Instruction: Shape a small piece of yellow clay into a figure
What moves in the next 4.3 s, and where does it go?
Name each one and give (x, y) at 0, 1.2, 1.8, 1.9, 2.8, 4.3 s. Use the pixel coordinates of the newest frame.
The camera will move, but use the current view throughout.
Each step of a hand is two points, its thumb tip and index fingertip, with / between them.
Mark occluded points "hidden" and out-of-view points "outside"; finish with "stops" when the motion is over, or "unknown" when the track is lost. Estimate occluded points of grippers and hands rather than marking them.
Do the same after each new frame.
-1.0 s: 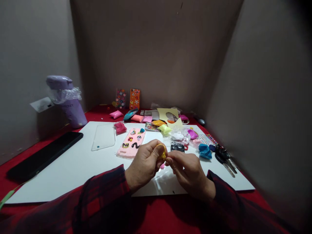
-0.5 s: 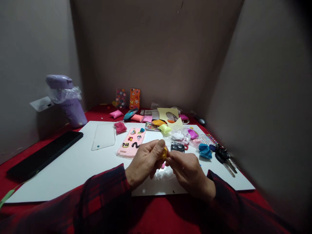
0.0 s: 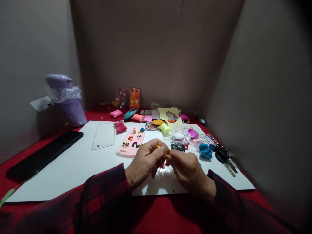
left hand: (168, 145)/(168, 155) (166, 143)/(169, 147) (171, 147)/(168, 152) (168, 145)/(167, 151) (164, 147)/(167, 150) (166, 145)/(168, 147)

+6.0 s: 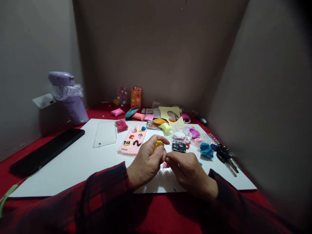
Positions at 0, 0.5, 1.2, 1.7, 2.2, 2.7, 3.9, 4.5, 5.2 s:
yellow clay lump: (159, 144) (159, 143) (158, 146) (160, 147) (158, 143) (162, 150) stops
left hand: (166, 144)/(168, 144) (165, 144)/(168, 144) (166, 143)/(169, 141) (162, 146)/(167, 146) (165, 140)/(170, 141) (163, 140)/(169, 137) (165, 140)/(170, 140) (169, 149)/(171, 149) (168, 150)/(170, 151)

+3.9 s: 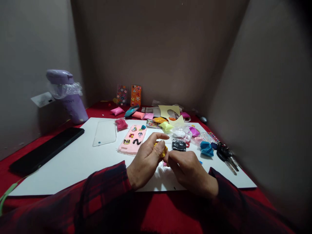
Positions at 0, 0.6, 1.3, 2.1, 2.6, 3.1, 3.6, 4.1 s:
yellow clay lump: (162, 149) (161, 148) (161, 148) (157, 141) (157, 140) (161, 148) (160, 144) (162, 146)
left hand: (166, 139)/(170, 139) (169, 148)/(171, 148) (169, 149)/(170, 150) (155, 131)/(166, 135) (163, 138)/(166, 137) (165, 136)/(169, 144) (167, 144)/(171, 143) (169, 145)/(172, 147)
right hand: (170, 158)/(168, 166) (169, 159)/(171, 166) (168, 160)/(169, 167) (173, 155)/(168, 154) (176, 154)/(170, 153) stops

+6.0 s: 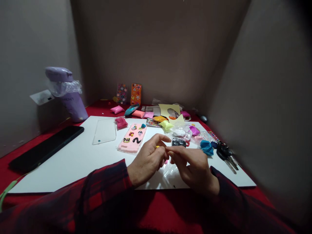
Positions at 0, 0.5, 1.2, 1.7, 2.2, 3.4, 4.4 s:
left hand: (166, 148)/(171, 143) (163, 154)/(171, 150) (166, 150)/(172, 149) (167, 147)/(171, 147) (171, 145)/(173, 147) stops

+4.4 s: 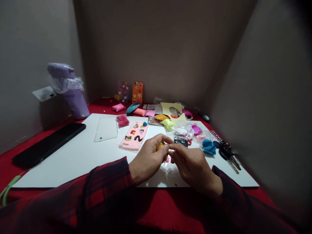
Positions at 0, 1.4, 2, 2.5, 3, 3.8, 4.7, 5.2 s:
yellow clay lump: (160, 146) (160, 148) (159, 149) (159, 149) (160, 149) (160, 149) (158, 141) (158, 139)
left hand: (172, 144)/(175, 146) (170, 147)/(173, 150) (168, 148)/(173, 151) (167, 149)/(172, 151) (167, 149)/(172, 152) (168, 148)/(173, 151) (167, 138)/(170, 136) (169, 136)/(169, 139)
right hand: (172, 153)/(167, 149) (170, 155)/(166, 156) (170, 156)/(165, 155) (171, 156)/(165, 156) (170, 157)/(165, 156) (171, 157)/(166, 157) (171, 151)/(166, 151) (170, 153)/(166, 154)

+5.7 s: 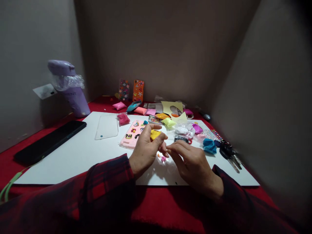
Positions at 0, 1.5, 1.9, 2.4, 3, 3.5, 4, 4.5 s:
yellow clay lump: (156, 135) (157, 138) (158, 138) (159, 139) (160, 141) (159, 140) (157, 138) (157, 138)
left hand: (167, 132)/(162, 129) (172, 139)/(164, 131) (171, 134)/(167, 133) (172, 132)/(171, 141) (174, 138)/(173, 141) (172, 138)/(168, 135) (170, 133)/(169, 139) (171, 134)/(165, 133)
right hand: (172, 151)/(166, 154) (167, 158)/(164, 162) (166, 159)/(165, 162) (166, 158)/(166, 163) (168, 160)/(164, 162) (165, 161)/(162, 163) (167, 161)/(167, 165) (166, 160)/(166, 165)

